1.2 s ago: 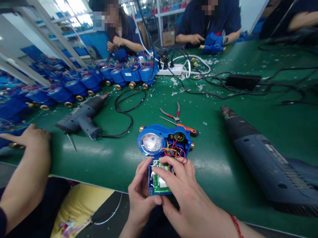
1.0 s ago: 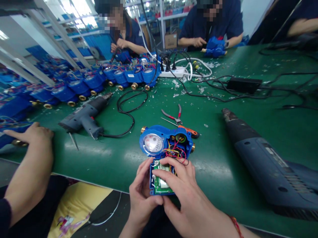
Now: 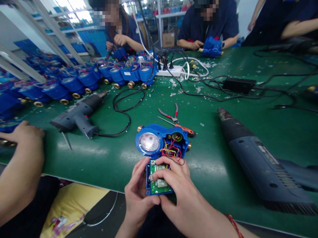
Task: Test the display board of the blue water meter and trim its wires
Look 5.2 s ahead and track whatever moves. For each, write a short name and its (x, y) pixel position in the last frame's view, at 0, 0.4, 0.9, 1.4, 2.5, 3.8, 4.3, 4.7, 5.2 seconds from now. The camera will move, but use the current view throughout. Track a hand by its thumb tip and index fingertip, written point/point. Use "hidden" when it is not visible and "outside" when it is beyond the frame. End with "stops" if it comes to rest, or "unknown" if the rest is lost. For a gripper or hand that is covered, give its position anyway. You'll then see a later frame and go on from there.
left hand: (158, 202)/(146, 160) (157, 203)/(146, 160) (155, 200)/(146, 160) (155, 190)/(143, 166) (154, 182)/(146, 161) (155, 181)/(144, 160) stops
right hand: (167, 191)/(153, 182) (166, 191)/(153, 183) (165, 190)/(152, 181) (167, 189)/(152, 181) (167, 186)/(153, 179) (166, 184)/(154, 184) stops

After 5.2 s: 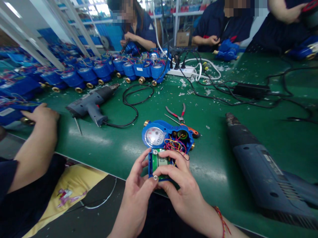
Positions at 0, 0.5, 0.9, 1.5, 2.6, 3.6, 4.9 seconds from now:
left hand: (157, 170)/(148, 151) (157, 171)/(148, 152) (158, 171)/(147, 151) (157, 170)/(149, 151) (156, 172)/(146, 152) (164, 178)/(152, 154) (171, 180)/(149, 157)
right hand: (166, 176)/(154, 176) (164, 176)/(155, 178) (165, 176)/(155, 178) (163, 177)/(154, 169) (164, 177)/(153, 179) (185, 180)/(183, 176) (180, 176)/(178, 175)

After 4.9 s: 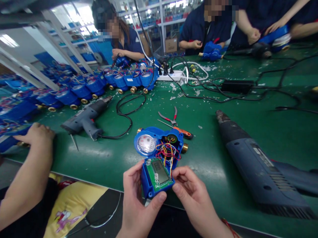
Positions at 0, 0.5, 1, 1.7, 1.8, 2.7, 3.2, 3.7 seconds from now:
left hand: (163, 186)/(142, 165) (162, 187)/(141, 161) (158, 188)/(151, 185) (158, 184)/(151, 179) (158, 184)/(152, 181) (154, 184)/(156, 188) stops
right hand: (172, 181)/(171, 180) (169, 182)/(168, 179) (167, 186)/(166, 181) (171, 183)/(168, 177) (172, 183)/(168, 178) (160, 188)/(153, 190) (157, 192)/(152, 192) (157, 192)/(153, 193)

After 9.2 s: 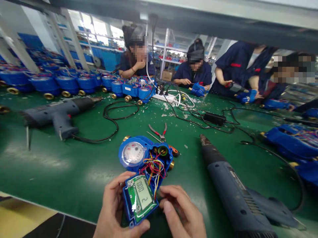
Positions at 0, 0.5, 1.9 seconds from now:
left hand: (149, 215)/(127, 180) (146, 212)/(123, 183) (143, 210)/(121, 181)
right hand: (166, 199)/(158, 193) (150, 192)/(154, 198) (158, 194)/(156, 197)

